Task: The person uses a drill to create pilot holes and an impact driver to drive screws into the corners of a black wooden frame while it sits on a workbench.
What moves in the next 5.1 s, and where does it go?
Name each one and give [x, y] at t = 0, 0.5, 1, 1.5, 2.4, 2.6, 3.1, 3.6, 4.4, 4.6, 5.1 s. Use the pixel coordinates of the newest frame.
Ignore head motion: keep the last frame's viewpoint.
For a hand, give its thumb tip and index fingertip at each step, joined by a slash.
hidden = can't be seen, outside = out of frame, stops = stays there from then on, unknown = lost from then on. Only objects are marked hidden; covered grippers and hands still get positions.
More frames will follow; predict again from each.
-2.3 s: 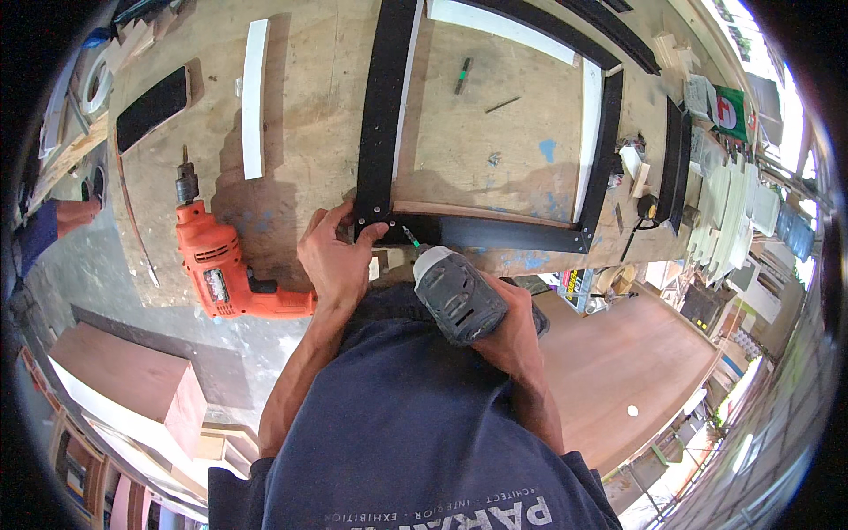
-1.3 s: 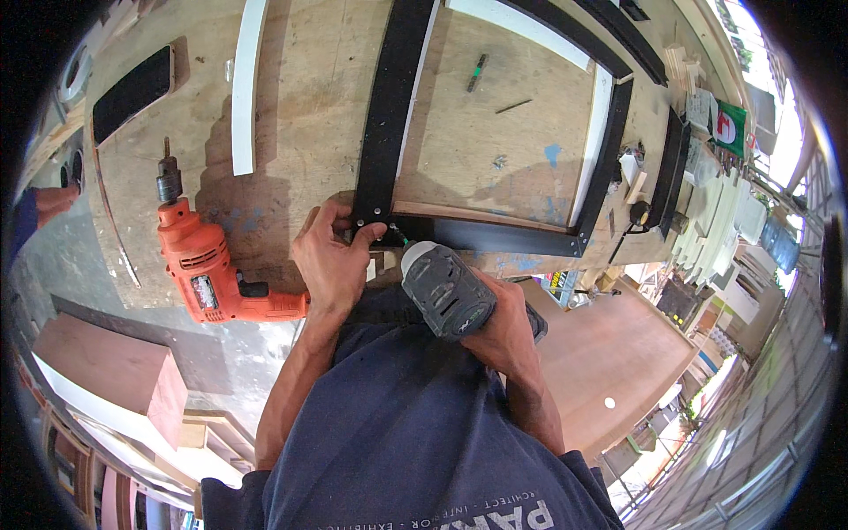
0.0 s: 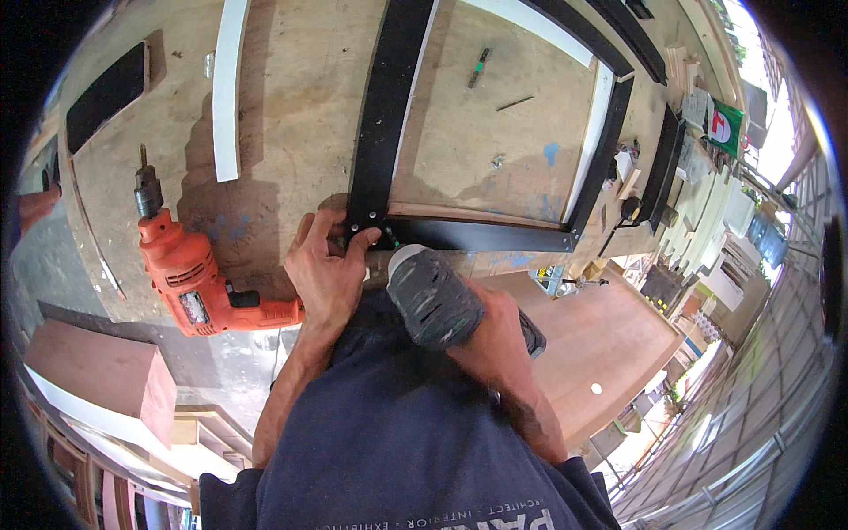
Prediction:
grey and black cordless impact driver: [436, 298] [427, 302] [431, 304] [432, 305] [432, 303] [431, 302] [432, 299] [426, 292] [483, 328] [484, 325] [495, 327]
left hand: [369, 232]/[343, 219] [368, 233]/[343, 221] [369, 236]/[345, 223] [369, 234]/[345, 222] [370, 235]/[346, 223] [367, 236]/[345, 223] [367, 234]/[345, 221] [366, 232]/[345, 219] [367, 215]/[332, 202] [360, 211]/[323, 198] [421, 164]/[424, 143]
right hand: [436, 327]/[441, 285] [432, 329]/[440, 286] [433, 335]/[445, 282] [432, 336]/[446, 286] [429, 328]/[443, 284] [429, 329]/[443, 282] [434, 324]/[448, 279] [439, 321]/[446, 277] [472, 344]/[483, 314] [475, 340]/[485, 313] [480, 345]/[492, 321]

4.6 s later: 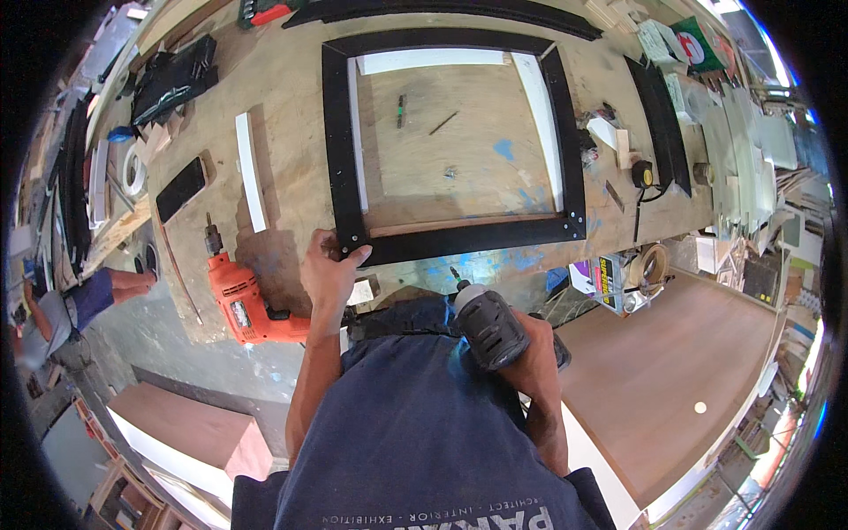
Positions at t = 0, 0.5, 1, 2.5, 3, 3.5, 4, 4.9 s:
grey and black cordless impact driver: [492, 327] [514, 333] [504, 339] [436, 363] [431, 358] [422, 351] [415, 325] [408, 315]
small silver screw: hidden hidden hidden [376, 305] [382, 305] [384, 294] [390, 280] [383, 273]
left hand: [367, 249]/[339, 245] [381, 194]/[378, 179] [434, 181]/[442, 172] [354, 300]/[367, 299] [358, 294]/[373, 301] [359, 286]/[373, 291] [368, 273]/[387, 271] [370, 272]/[389, 269]
right hand: [485, 345]/[490, 315] [501, 355]/[508, 327] [495, 361]/[504, 332] [451, 367]/[437, 329] [443, 364]/[431, 326] [443, 350]/[426, 318] [424, 345]/[422, 304] [416, 336]/[420, 301]

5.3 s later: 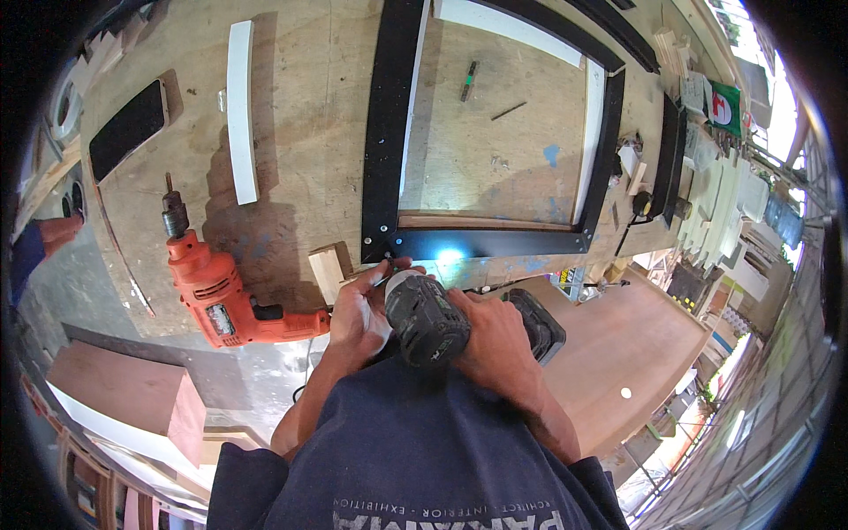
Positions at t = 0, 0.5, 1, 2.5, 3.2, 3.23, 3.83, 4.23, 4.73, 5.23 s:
grey and black cordless impact driver: [429, 319] [428, 318] [426, 317] [422, 315] [591, 308] [609, 308] [660, 240] [648, 214] stops
left hand: [379, 257]/[404, 263] [365, 256]/[406, 269] [371, 256]/[404, 277] [370, 256]/[407, 274] [371, 242]/[399, 263] [373, 244]/[393, 264] [365, 233]/[338, 227] [360, 258]/[359, 203] [332, 250]/[390, 202] [337, 251]/[383, 203]
right hand: [441, 342]/[447, 305] [438, 342]/[448, 304] [435, 344]/[448, 306] [436, 337]/[445, 300] [541, 311]/[554, 287] [551, 300]/[563, 277] [613, 189]/[626, 187] [605, 169]/[622, 163] [543, 241]/[577, 239] [411, 254]/[431, 216]

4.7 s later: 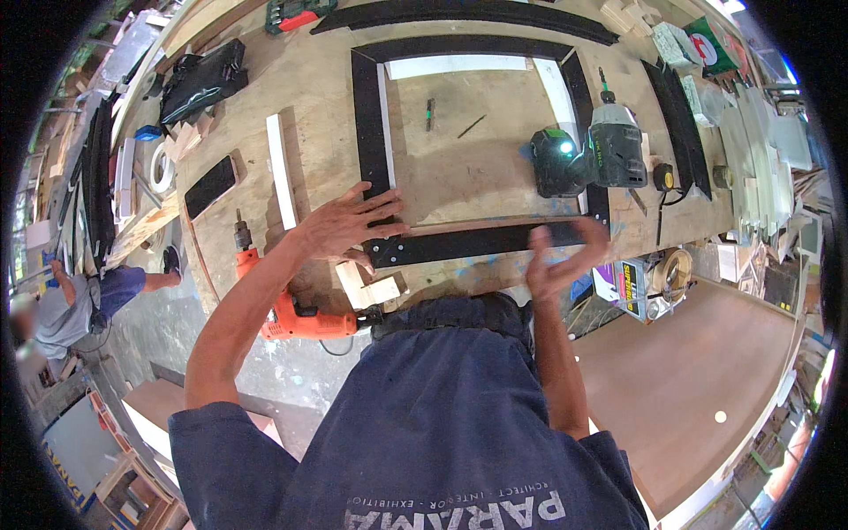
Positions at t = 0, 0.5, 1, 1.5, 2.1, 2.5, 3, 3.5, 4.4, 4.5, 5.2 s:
left hand: [365, 271]/[405, 227] [371, 273]/[402, 230] [378, 272]/[399, 223] [366, 274]/[405, 228] [367, 278]/[408, 221] [374, 277]/[406, 212] [365, 272]/[408, 218] [365, 269]/[400, 220] [369, 203]/[368, 193] [364, 208]/[363, 199] [450, 173]/[459, 167]
right hand: [536, 227]/[570, 215] [431, 269]/[437, 231] [429, 267]/[439, 229] [431, 268]/[442, 230] [432, 268]/[441, 230] [431, 267]/[440, 229] [429, 267]/[439, 226] [429, 266]/[434, 228] [625, 178]/[628, 173] [618, 182]/[623, 175] [545, 146]/[556, 133]

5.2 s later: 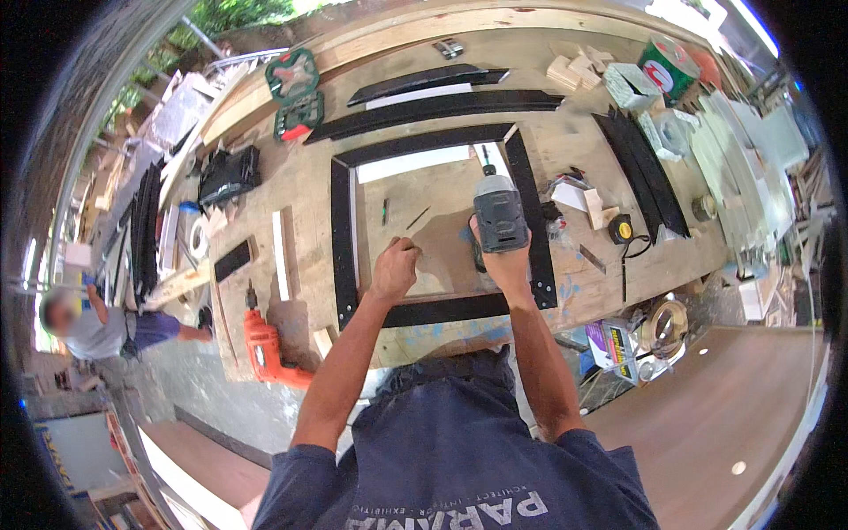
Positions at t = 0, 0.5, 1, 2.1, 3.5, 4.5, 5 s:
grey and black cordless impact driver: [500, 216] [585, 323] [410, 384] [367, 358] stops
small silver screw: hidden hidden [406, 358] [380, 341] [365, 332] stops
left hand: [412, 259]/[420, 254] [408, 296]/[407, 285] [364, 346]/[373, 345] [353, 335]/[367, 328] [361, 339]/[354, 336] stops
right hand: [474, 227]/[484, 213] [554, 306]/[560, 282] [435, 404]/[419, 358] [380, 380]/[378, 340] [374, 374]/[379, 341] [364, 372]/[375, 343] [366, 370]/[375, 346]

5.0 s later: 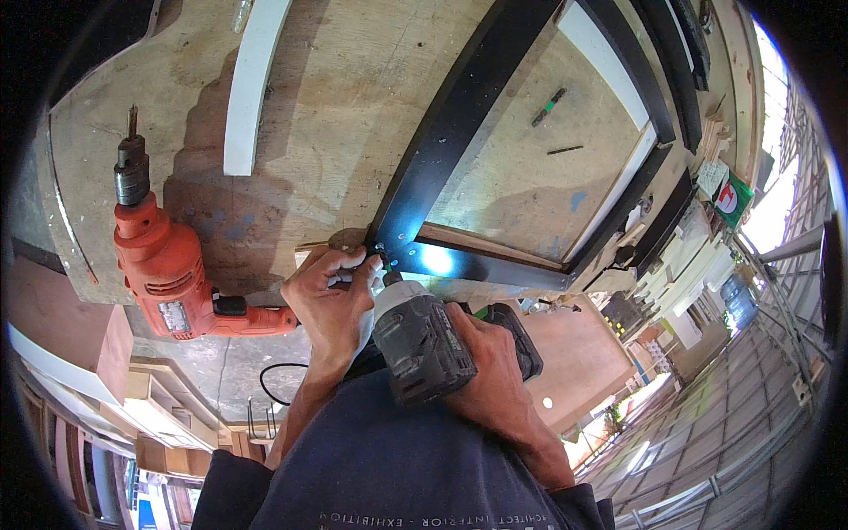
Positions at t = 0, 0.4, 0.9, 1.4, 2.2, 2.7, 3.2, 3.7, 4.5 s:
grey and black cordless impact driver: [424, 343] [423, 341] [418, 337] [425, 320] [482, 363] [479, 363] [460, 368] [450, 364] [447, 323]
small silver screw: [380, 248] [381, 248] [380, 246] [376, 231] hidden hidden hidden hidden hidden
small silver screw: hidden hidden hidden hidden hidden hidden [419, 282] [398, 281] [398, 235]
left hand: [374, 261]/[361, 253] [373, 260]/[362, 253] [371, 258]/[360, 252] [370, 244]/[357, 237] [483, 181]/[492, 169] [500, 179]/[507, 170] [414, 274]/[419, 276] [387, 271]/[396, 283] [393, 247]/[419, 235]
right hand: [427, 361]/[436, 319] [425, 360]/[437, 314] [420, 360]/[439, 308] [433, 356]/[439, 304] [468, 379]/[484, 353] [465, 380]/[482, 354] [463, 378]/[481, 341] [460, 377]/[462, 335] [449, 350]/[457, 304]

